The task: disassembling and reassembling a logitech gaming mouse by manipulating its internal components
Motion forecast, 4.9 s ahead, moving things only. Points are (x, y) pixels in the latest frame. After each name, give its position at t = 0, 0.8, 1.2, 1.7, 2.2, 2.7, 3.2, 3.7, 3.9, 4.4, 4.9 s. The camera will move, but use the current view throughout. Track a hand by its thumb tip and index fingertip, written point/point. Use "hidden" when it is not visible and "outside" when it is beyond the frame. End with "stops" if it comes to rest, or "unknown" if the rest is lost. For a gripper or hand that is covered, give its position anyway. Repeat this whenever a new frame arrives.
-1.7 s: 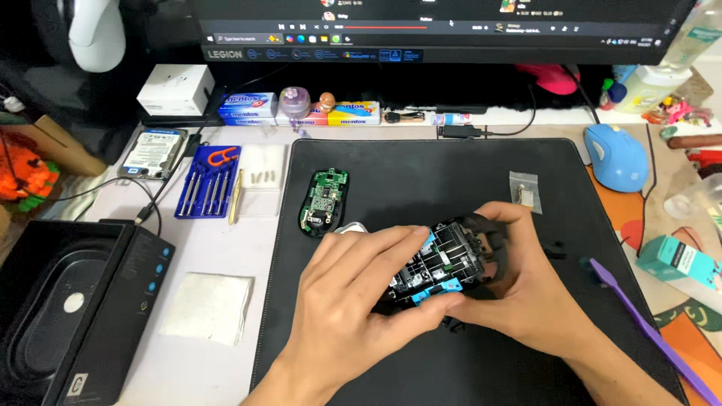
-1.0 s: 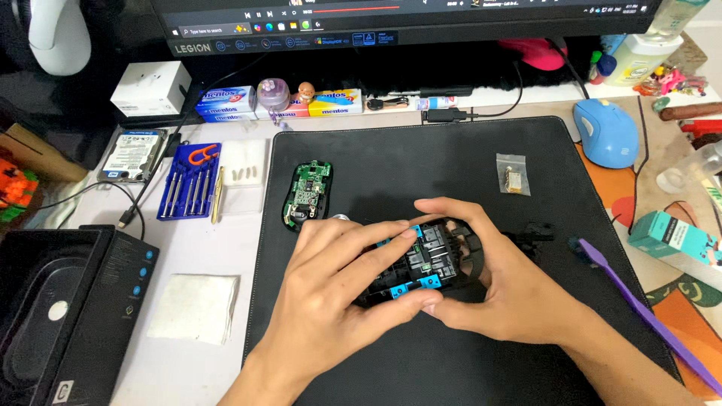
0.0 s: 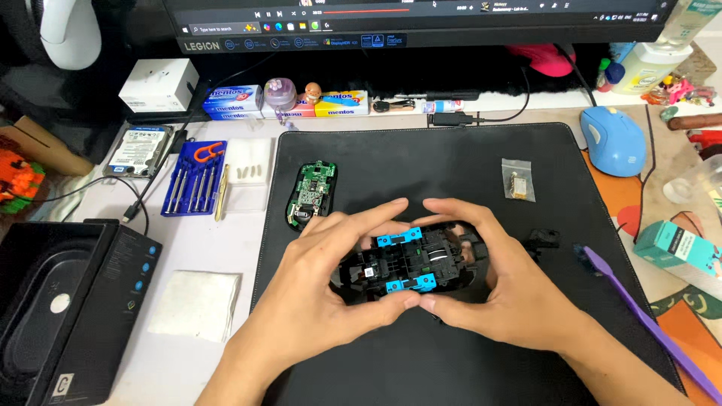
black mouse shell with blue inner boards: (406, 263) (414, 266) (415, 277) (424, 270) (420, 270) (417, 274) (414, 248) (415, 245) (414, 249) (416, 249) (427, 230)
left hand: (416, 301)/(405, 204) (422, 302)/(408, 207) (417, 313)/(413, 223) (428, 312)/(410, 216) (421, 319)/(412, 221) (391, 267)/(409, 224) (385, 236)/(412, 210) (408, 274)/(414, 209) (413, 274)/(416, 217) (399, 248)/(419, 213) (392, 272)/(408, 201)
right hand: (424, 304)/(424, 207) (433, 305)/(430, 205) (436, 313)/(428, 216) (432, 309)/(440, 218) (418, 310)/(435, 231) (427, 320)/(439, 224) (435, 287)/(444, 183) (437, 258)/(432, 205) (436, 268)/(434, 204) (445, 257)/(437, 209) (465, 234)/(454, 200)

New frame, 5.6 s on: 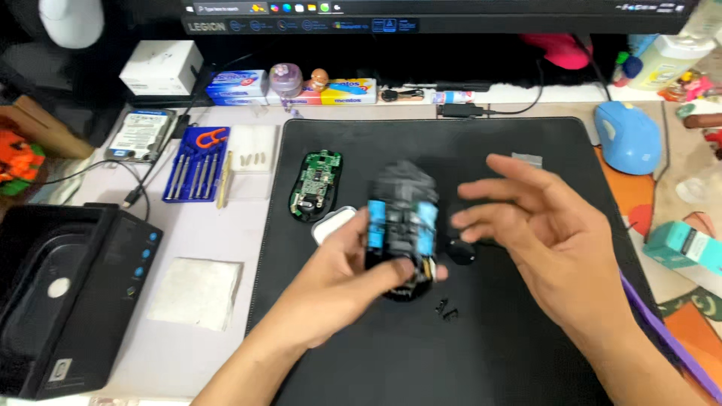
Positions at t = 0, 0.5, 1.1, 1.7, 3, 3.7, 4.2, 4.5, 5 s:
black mouse shell with blue inner boards: (402, 229) (305, 171) (249, 165) (294, 185) (312, 191) (286, 179) stops
small silver precision screwdriver: hidden (410, 227) (409, 210) (390, 216) (398, 233) (365, 235) stops
left hand: (414, 262)/(418, 217) (337, 202)/(321, 158) (274, 198)/(259, 149) (288, 211)/(304, 168) (296, 231)/(316, 167) (279, 218)/(292, 152) (287, 224)/(293, 160) (283, 221)/(295, 159) (284, 222)/(296, 166)
right hand: (501, 212)/(489, 162) (484, 221)/(484, 213) (434, 231)/(430, 222) (387, 222)/(387, 214) (397, 237)/(404, 232) (369, 239)/(366, 235) stops

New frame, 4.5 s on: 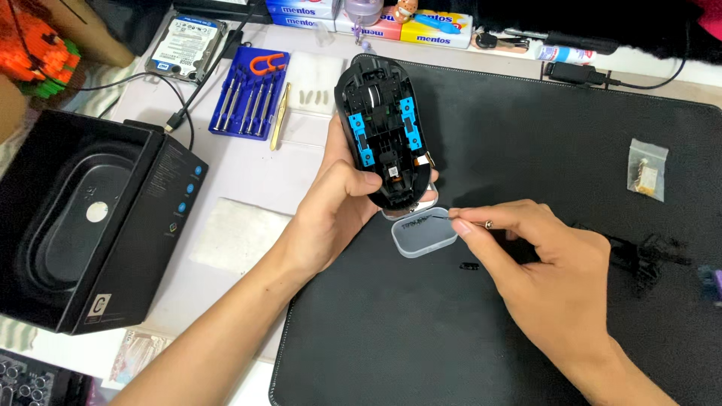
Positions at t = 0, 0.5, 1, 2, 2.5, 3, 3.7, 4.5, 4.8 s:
black mouse shell with blue inner boards: (384, 132) (383, 132) (406, 148) (424, 158) stops
small silver precision screwdriver: (465, 220) (470, 221) (507, 235) (494, 240) stops
left hand: (373, 183)/(390, 104) (373, 185)/(390, 113) (383, 209)/(409, 117) (389, 229)/(429, 133) (389, 232)/(427, 146) (390, 235)/(429, 146) (390, 237)/(429, 152) (388, 237)/(426, 141) (386, 237)/(426, 148)
right hand: (464, 222)/(458, 219) (468, 223)/(464, 219) (495, 226)/(502, 224) (477, 238)/(488, 230) (478, 238)/(490, 232) (479, 233)/(487, 230) (471, 240)/(481, 235) (473, 239)/(483, 234) (475, 238)/(489, 232)

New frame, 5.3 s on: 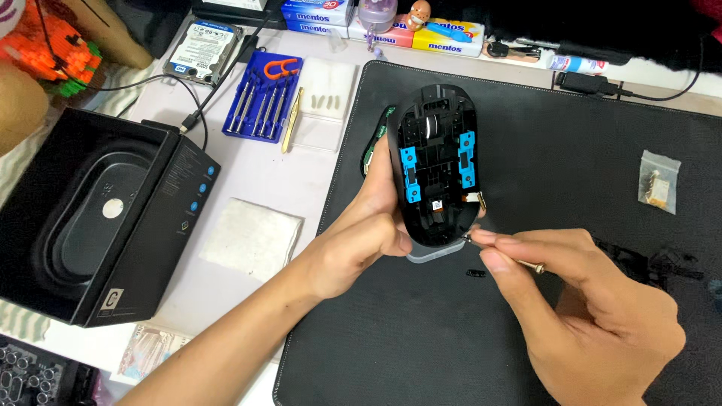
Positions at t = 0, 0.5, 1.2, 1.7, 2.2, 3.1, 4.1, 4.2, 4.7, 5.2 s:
left hand: (398, 244)/(438, 149) (397, 242)/(438, 150) (397, 243)/(438, 145) (397, 242)/(436, 163) (399, 246)/(440, 156) (397, 243)/(439, 152) (400, 244)/(444, 143) (398, 244)/(443, 153) (402, 244)/(440, 161) (406, 249)/(439, 148)

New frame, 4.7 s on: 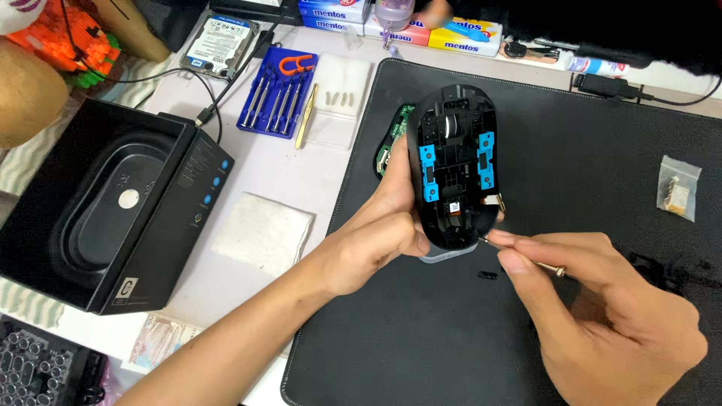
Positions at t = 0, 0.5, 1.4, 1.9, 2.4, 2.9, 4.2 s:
black mouse shell with blue inner boards: (453, 167) (452, 165) (449, 161) (460, 168) (467, 190) (394, 119) (395, 125)
small silver precision screwdriver: (523, 257) (521, 256) (512, 260) (503, 249) (521, 268) (552, 226) (490, 227)
left hand: (417, 242)/(458, 160) (421, 248)/(457, 147) (463, 241)/(427, 92) (476, 244)/(432, 93) (484, 251)/(417, 117) (430, 184)/(375, 89) (352, 110)/(417, 111)
right hand: (511, 237)/(517, 245) (504, 240)/(511, 248) (498, 240)/(506, 263) (486, 252)/(513, 262) (510, 263)/(501, 282) (573, 230)/(561, 251) (489, 232)/(485, 224)

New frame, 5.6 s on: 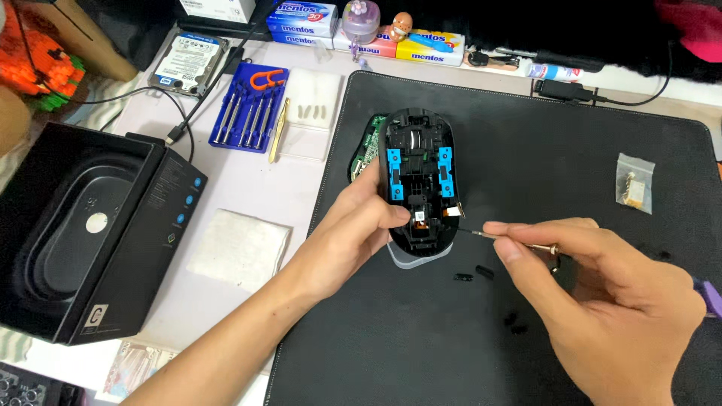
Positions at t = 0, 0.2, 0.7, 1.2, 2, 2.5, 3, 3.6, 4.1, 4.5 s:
black mouse shell with blue inner boards: (419, 182) (419, 181) (421, 182) (422, 183) (424, 184) (427, 185) (430, 187) (433, 189) (435, 187) (443, 190)
left hand: (400, 212)/(430, 161) (401, 212)/(431, 163) (403, 214)/(434, 159) (403, 215)/(435, 165) (403, 220)/(437, 165) (404, 220)/(435, 175) (403, 214)/(443, 163) (400, 194)/(443, 167) (413, 197)/(448, 167) (422, 200)/(455, 166)
right hand: (505, 238)/(513, 233) (502, 240)/(510, 232) (501, 236)/(508, 231) (497, 239)/(504, 231) (500, 237)/(508, 231) (499, 236)/(509, 232) (501, 234)/(511, 232) (500, 232)/(516, 238) (494, 237)/(504, 247) (496, 228)/(522, 262)

